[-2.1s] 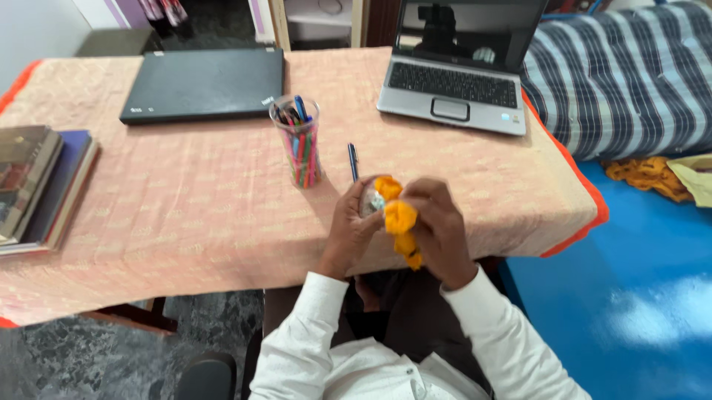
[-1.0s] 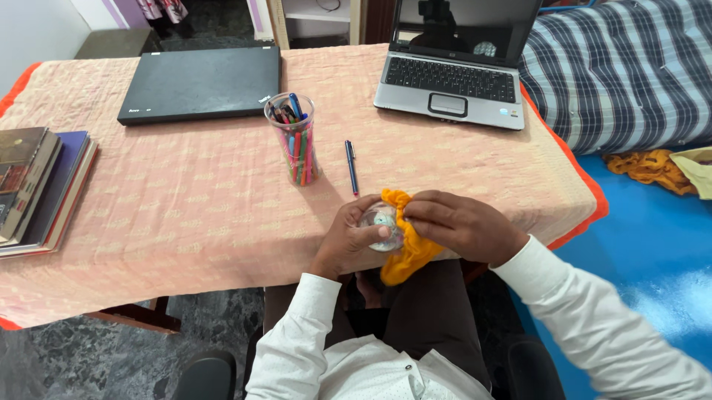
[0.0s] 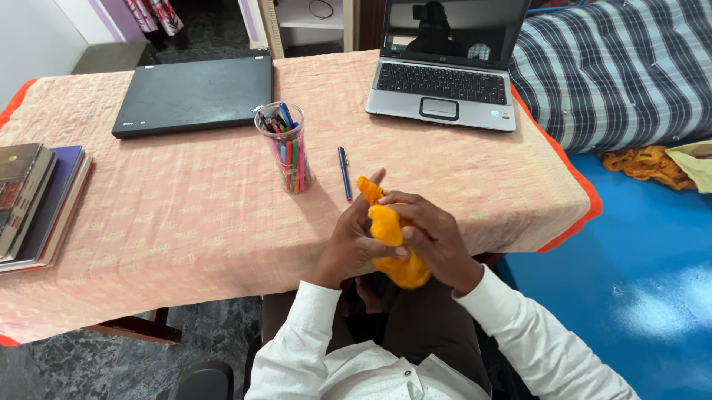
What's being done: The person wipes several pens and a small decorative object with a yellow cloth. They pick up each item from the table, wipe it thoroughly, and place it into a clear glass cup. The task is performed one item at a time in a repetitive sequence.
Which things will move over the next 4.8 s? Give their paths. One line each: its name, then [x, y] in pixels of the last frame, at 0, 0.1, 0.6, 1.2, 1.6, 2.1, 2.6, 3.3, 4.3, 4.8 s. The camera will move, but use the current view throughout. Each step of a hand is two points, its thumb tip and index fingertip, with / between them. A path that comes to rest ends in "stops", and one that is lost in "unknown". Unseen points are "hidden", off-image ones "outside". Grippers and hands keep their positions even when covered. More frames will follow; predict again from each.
yellow-orange cloth: [392, 236] [409, 240] [399, 229] [399, 226] [363, 210] [379, 201] [420, 201] [437, 203] [409, 221] [429, 178]
small glass ornamental pen stand: [376, 220] [393, 221] [390, 198] [366, 192] [371, 180] [364, 184] [348, 182] [389, 209] [396, 188] [344, 184]
left hand: [403, 246]/[383, 171] [396, 227]/[387, 173] [378, 182]/[373, 162] [337, 171]/[363, 167] [345, 174]/[370, 167] [343, 167]/[375, 164] [312, 166]/[345, 164] [396, 193]/[381, 185] [394, 191]/[384, 165] [349, 187]/[330, 167]
right hand: [406, 220]/[393, 206] [417, 202]/[403, 189] [400, 206]/[412, 174] [407, 216]/[403, 185] [375, 226]/[367, 204] [385, 207]/[375, 179] [435, 146]/[432, 135] [437, 188]/[430, 165] [419, 202]/[412, 184] [428, 155]/[425, 140]

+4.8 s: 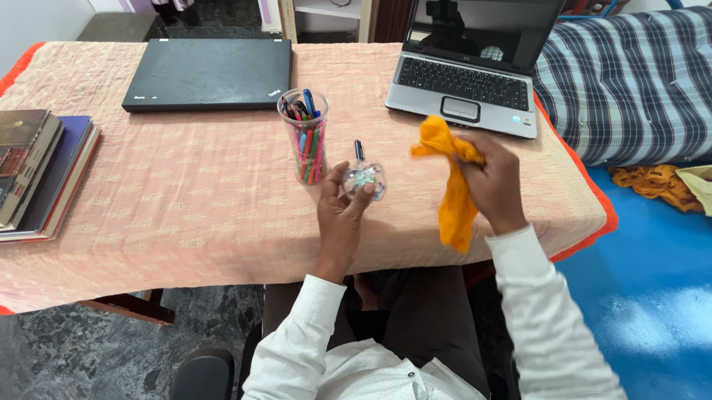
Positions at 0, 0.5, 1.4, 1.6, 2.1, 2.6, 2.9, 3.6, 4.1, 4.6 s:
yellow-orange cloth: [454, 183] [419, 156] [405, 137] stops
small glass ornamental pen stand: [364, 181] [345, 185] [345, 177] [344, 178] [342, 178] [340, 178] [340, 178] [354, 178] [368, 147] [363, 101]
dark blue pen with pink end: [359, 152] [359, 152] [372, 109] [353, 126] [343, 141] [343, 152] [344, 150] [357, 147] [375, 111] [369, 62]
left hand: [370, 186]/[350, 163] [351, 181]/[335, 170] [356, 185]/[340, 166] [356, 185]/[340, 166] [354, 186]/[340, 167] [357, 189]/[340, 167] [355, 186]/[339, 167] [356, 182]/[345, 167] [368, 152]/[357, 141] [370, 151]/[346, 137]
right hand: [452, 159]/[450, 144] [380, 158]/[389, 135] [373, 109]/[389, 75] [352, 131]/[363, 97] [349, 153]/[352, 128] [352, 167]/[354, 146] [351, 166]/[354, 145] [359, 203]/[374, 150] [372, 177]/[378, 128] [365, 130]/[372, 86]

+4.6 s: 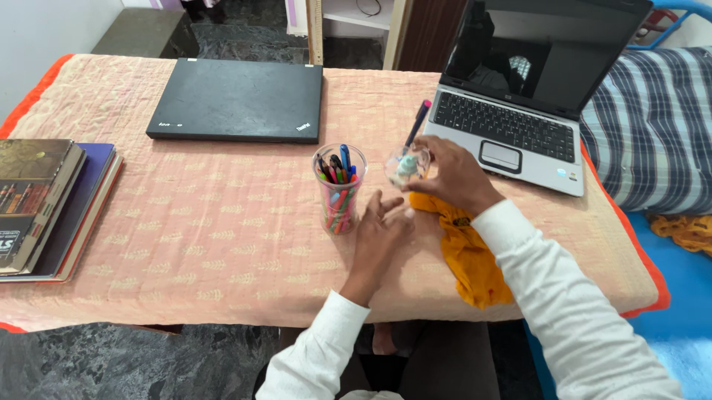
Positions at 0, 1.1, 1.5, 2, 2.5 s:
small glass ornamental pen stand: [407, 167] [367, 114] [367, 113] [366, 119] [366, 119]
dark blue pen with pink end: [417, 124] [372, 78] [373, 75] [370, 82] [370, 82]
left hand: [409, 215]/[381, 191] [418, 233]/[404, 202] [419, 234]/[404, 202] [417, 238]/[404, 207] [382, 258]/[381, 250]
right hand: [404, 190]/[414, 142] [364, 133]/[374, 99] [364, 134]/[377, 95] [372, 128]/[392, 91] [334, 214]/[343, 132]

